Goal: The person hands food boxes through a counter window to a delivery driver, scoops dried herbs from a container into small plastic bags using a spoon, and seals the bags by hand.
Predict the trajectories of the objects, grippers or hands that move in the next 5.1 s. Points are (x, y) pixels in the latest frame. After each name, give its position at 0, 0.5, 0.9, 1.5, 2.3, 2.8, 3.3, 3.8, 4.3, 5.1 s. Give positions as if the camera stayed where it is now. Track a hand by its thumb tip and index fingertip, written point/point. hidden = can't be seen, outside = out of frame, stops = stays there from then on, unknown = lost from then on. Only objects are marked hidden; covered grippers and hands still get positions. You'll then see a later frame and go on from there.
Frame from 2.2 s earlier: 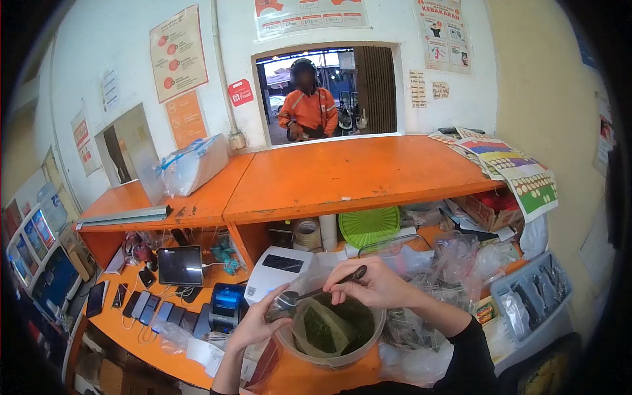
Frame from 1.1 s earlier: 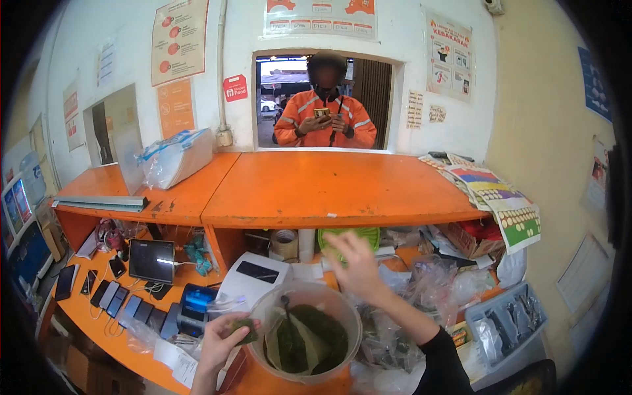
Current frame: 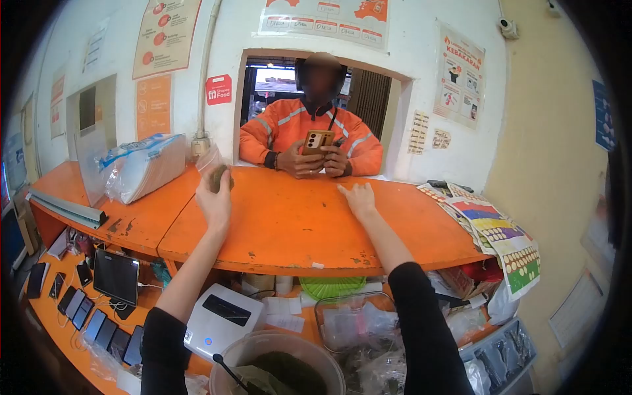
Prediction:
small clear zip bag of herbs: (214, 171) (222, 171) (220, 173) (223, 174) (227, 176) (230, 181) (232, 181) (267, 206) (297, 312) outside
left hand: (226, 172)/(225, 167) (232, 175)/(229, 166) (230, 177)/(227, 169) (231, 178)/(231, 170) (235, 182)/(234, 174) (239, 186)/(237, 183) (239, 190)/(237, 186) (275, 212)/(279, 206) (307, 303)/(316, 289) outside
right hand: (353, 198)/(339, 186) (343, 189)/(333, 182) (350, 193)/(346, 176) (351, 187)/(352, 188) (351, 189)/(350, 189) (352, 192)/(348, 186) (352, 192)/(351, 188) (285, 191)/(282, 189) (323, 290)/(316, 289) outside

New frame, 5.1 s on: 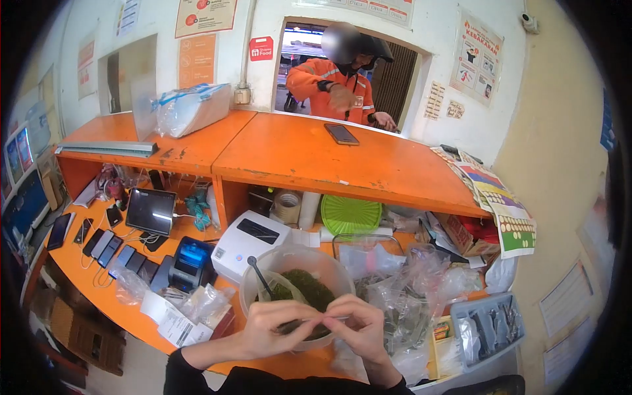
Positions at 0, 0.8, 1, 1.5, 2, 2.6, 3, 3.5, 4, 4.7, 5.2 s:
small clear zip bag of herbs: (314, 324) (309, 336) (309, 338) (328, 343) (397, 313) hidden hidden hidden hidden hidden hidden
left hand: (313, 322)/(319, 314) (300, 334)/(304, 330) (303, 337)/(305, 331) (299, 345)/(306, 338) (207, 314)/(203, 282) (208, 296)/(203, 280) (205, 296)/(203, 279) (236, 304)/(230, 286) (279, 299)/(260, 273) (273, 281)/(251, 267) (267, 282)/(248, 270)
right hand: (325, 322)/(325, 315) (320, 331)/(319, 329) (315, 336)/(315, 333) (341, 339)/(342, 340) (406, 300)/(412, 293) (414, 333)/(422, 311) (399, 299)/(395, 278) (338, 312)/(334, 289) (320, 290)/(319, 272) (323, 284)/(315, 277) (325, 260)/(318, 256)

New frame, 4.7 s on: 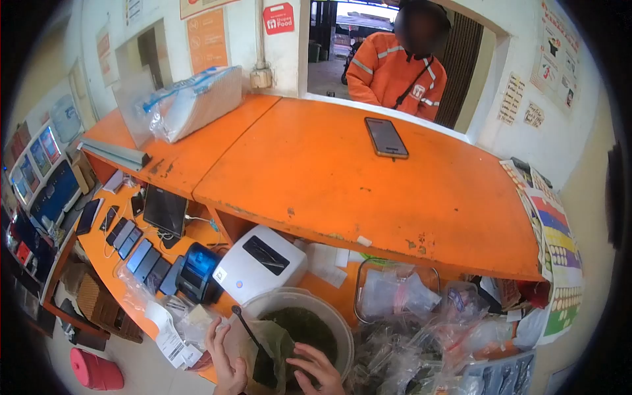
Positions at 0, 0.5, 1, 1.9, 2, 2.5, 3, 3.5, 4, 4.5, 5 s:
bagged red food boxes with receipt: (195, 338) (195, 338) (195, 338) (195, 338) (195, 338) (195, 338) (195, 338) (195, 338) (195, 338) (191, 335) (150, 331)
left hand: (243, 353)/(227, 327) (237, 352)/(223, 329) (229, 352)/(216, 332) (225, 346)/(215, 326) (226, 346)/(215, 326) (225, 348)/(214, 328) (224, 350)/(215, 331) (236, 362)/(225, 342) outside (120, 326)/(122, 319) (128, 309)/(129, 304)
right hand: (300, 371)/(293, 360) (311, 343)/(305, 335) (300, 348)/(294, 340) (299, 350)/(294, 341) (299, 351)/(294, 341) (295, 353)/(291, 341) (295, 351)/(292, 340) (312, 342)/(308, 338) outside (184, 335)/(195, 327) (169, 332)/(168, 334)

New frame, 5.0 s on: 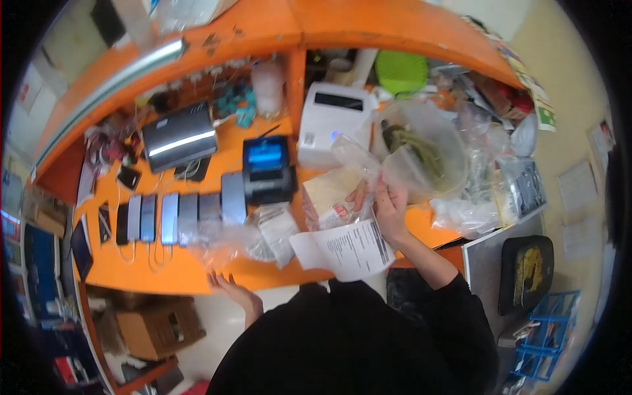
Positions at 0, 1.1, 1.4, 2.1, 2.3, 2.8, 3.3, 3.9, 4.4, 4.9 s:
small clear zip bag of herbs: hidden hidden hidden hidden hidden hidden hidden hidden (441, 102) (485, 202)
bagged red food boxes with receipt: (339, 212) outside outside outside outside hidden hidden hidden hidden hidden
left hand: (216, 277)/(208, 272) (242, 262)/(225, 267) (240, 260)/(223, 265) (245, 271)/(229, 275) (252, 274)/(237, 276) (265, 267)/(253, 262) (395, 189)/(394, 180) (405, 208)/(393, 195) (349, 243)/(336, 235) (473, 207)/(480, 198)
right hand: (377, 175)/(364, 191) outside outside outside (479, 22)/(485, 12) (505, 250)/(497, 240) (455, 220)/(450, 214) (414, 109)/(412, 100) (443, 107)/(442, 106) (487, 202)/(497, 183)

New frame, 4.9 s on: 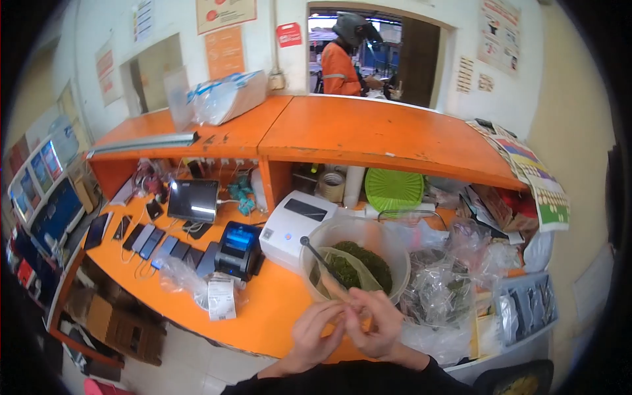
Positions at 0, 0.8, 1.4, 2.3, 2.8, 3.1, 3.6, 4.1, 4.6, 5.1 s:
long black spoon: (322, 261) (322, 261) (322, 261) (322, 261) (322, 261) (322, 261) (339, 236) (359, 286) (382, 286) (380, 295)
small clear zip bag of herbs: (348, 310) (337, 302) (342, 277) (309, 287) (264, 301) (272, 295) (285, 290) (291, 291) (280, 294) (275, 296)
left hand: (344, 315)/(344, 304) (336, 307)/(327, 309) (340, 285)/(311, 258) (319, 308)/(307, 278) (281, 312)/(252, 284) (276, 308)/(261, 277) (267, 303)/(291, 274) (275, 309)/(295, 274) (262, 307)/(278, 276) (256, 310)/(271, 277)
right hand: (349, 310)/(353, 288) (346, 305)/(333, 292) (353, 282)/(343, 272) (312, 299)/(313, 283) (318, 243)/(320, 236) (325, 232)/(325, 227) (340, 235)/(342, 227) (366, 283)/(361, 270) (397, 282)/(379, 268) (389, 289)/(377, 276)

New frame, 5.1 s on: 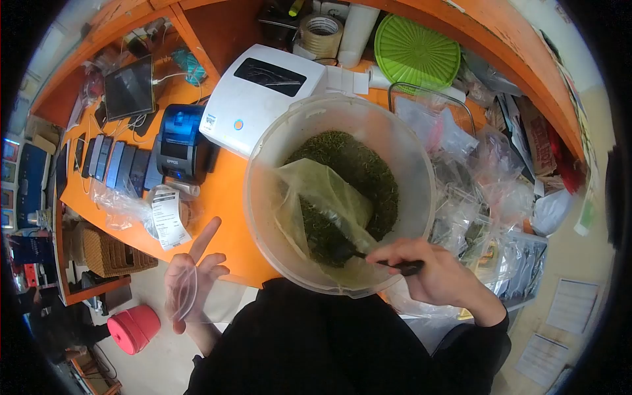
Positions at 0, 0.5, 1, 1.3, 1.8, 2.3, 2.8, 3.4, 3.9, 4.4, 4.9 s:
long black spoon: (377, 261) (409, 248) (400, 260) (398, 259) (398, 261) (403, 258) (439, 223) (447, 303) (441, 346) (371, 293) hidden
small clear zip bag of herbs: (197, 296) (194, 296) (187, 313) (183, 315) (184, 315) (194, 308) (267, 271) (281, 230) (266, 241) (261, 221) (312, 222)
left hand: (174, 335)/(189, 256) (174, 338)/(178, 255) (175, 354)/(173, 279) (173, 355)/(166, 286) (170, 352)/(172, 275) (185, 345)/(179, 245) (287, 278)/(260, 216) (299, 251)/(301, 153) (248, 247)/(304, 149) (224, 205)/(281, 132) (305, 270)/(346, 170)
right hand: (394, 270)/(380, 251) (458, 218)/(452, 216) (451, 255)/(448, 250) (447, 261)/(443, 256) (448, 259)/(444, 256) (453, 252)/(448, 249) (499, 234)/(493, 230) (507, 302)/(504, 291) (511, 317)/(513, 331) (394, 280)/(400, 269) (355, 210)/(363, 197)

